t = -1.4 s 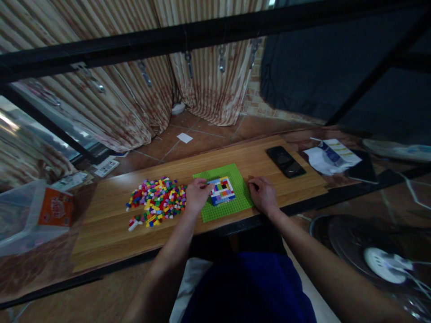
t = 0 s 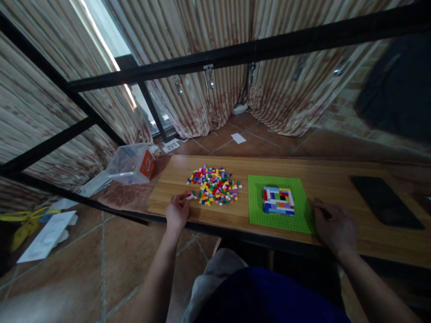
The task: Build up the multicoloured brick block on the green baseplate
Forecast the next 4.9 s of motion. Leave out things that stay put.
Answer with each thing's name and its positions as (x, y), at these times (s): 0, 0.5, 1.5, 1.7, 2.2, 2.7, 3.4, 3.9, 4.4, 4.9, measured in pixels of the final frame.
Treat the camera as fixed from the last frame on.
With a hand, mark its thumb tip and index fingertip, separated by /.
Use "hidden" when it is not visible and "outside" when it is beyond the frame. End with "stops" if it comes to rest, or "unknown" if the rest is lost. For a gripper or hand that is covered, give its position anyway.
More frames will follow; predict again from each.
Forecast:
small white brick: hidden hidden hidden (192, 186) hidden hidden (195, 179) (196, 177) (229, 182) (260, 189)
left hand: (187, 201)/(186, 197) (190, 190)/(190, 189) (192, 185)/(192, 185) (193, 187)/(191, 182) (192, 181)/(194, 177) (195, 180)/(195, 178) (197, 181)/(197, 180) (197, 179)/(198, 177) (228, 184)/(232, 182) (258, 188)/(258, 191)

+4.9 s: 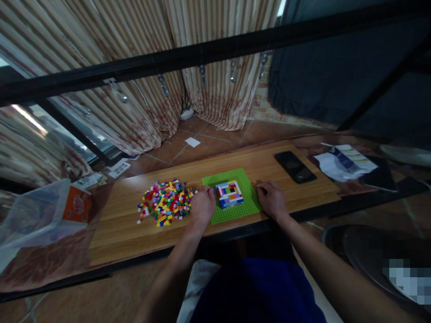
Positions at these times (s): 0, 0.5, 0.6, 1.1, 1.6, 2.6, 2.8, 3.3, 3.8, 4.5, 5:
red rectangular brick: hidden hidden hidden hidden hidden hidden hidden hidden hidden (176, 198) (188, 200)
left hand: (211, 190)/(213, 193) (217, 188)/(217, 194) (218, 187)/(219, 195) (218, 182)/(216, 194) (218, 188)/(218, 192) (207, 209)/(209, 213) (196, 229)/(198, 229) (158, 224)/(161, 219) (171, 211)/(170, 204) (175, 203)/(176, 199) (189, 202)/(189, 200)

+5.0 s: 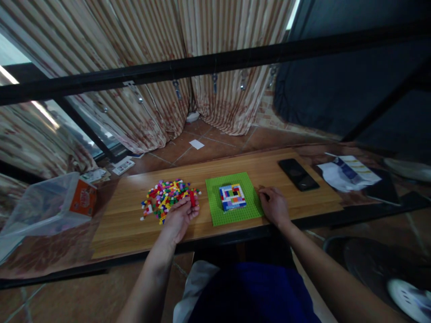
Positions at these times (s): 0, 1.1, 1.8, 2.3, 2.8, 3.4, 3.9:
red rectangular brick: (193, 200) (230, 190) (220, 192) (225, 191) stops
left hand: (194, 202)/(194, 200) (228, 194)/(232, 193) (218, 197)/(222, 195) (225, 197)/(225, 189) (228, 197)/(225, 190) (225, 196)/(219, 186) (225, 198)/(222, 188)

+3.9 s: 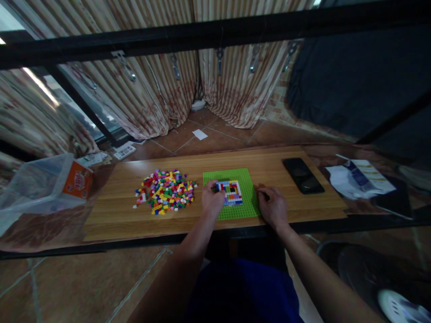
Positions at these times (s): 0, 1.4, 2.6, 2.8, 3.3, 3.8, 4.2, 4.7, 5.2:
yellow rectangular brick: hidden hidden (181, 197) (199, 195) (224, 187) hidden hidden hidden hidden
left hand: (222, 193)/(219, 182) (156, 215)/(154, 208) (180, 198)/(183, 193) (195, 199)/(195, 195) (221, 186)/(224, 185) (224, 182)/(225, 184) stops

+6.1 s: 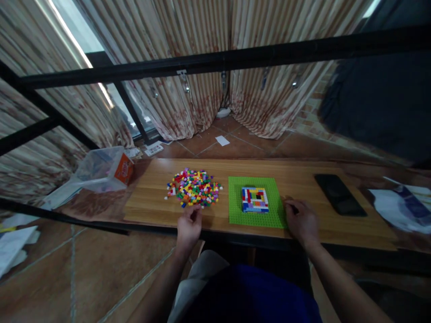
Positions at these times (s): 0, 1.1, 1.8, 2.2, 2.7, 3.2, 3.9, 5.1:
small dark red brick: hidden hidden hidden hidden hidden hidden (202, 185) (255, 190)
left hand: (199, 212)/(201, 208) (193, 204)/(195, 202) (205, 200)/(206, 194) (204, 205)/(209, 201) (192, 194)/(193, 187) (194, 190)/(195, 187) (204, 185)/(204, 183) (255, 190)/(259, 189)

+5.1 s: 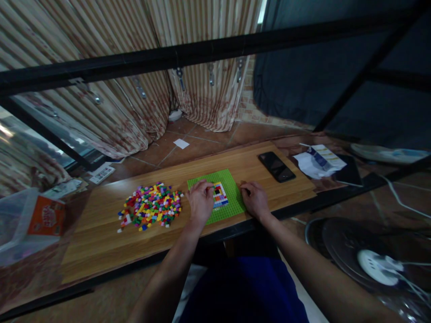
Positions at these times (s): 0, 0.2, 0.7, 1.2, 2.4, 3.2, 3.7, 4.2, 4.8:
small light-coloured brick: hidden hidden hidden hidden hidden (160, 212) (208, 191) stops
left hand: (211, 189)/(215, 187) (212, 190)/(215, 187) (212, 190)/(213, 186) (213, 191)/(213, 185) (145, 224)/(150, 216) (159, 215)/(162, 210) (207, 191)/(211, 190) stops
right hand: (244, 189)/(239, 190) (243, 189)/(239, 190) (243, 189)/(240, 190) (243, 189)/(240, 190) (238, 196)/(239, 195) (239, 194)/(238, 196) stops

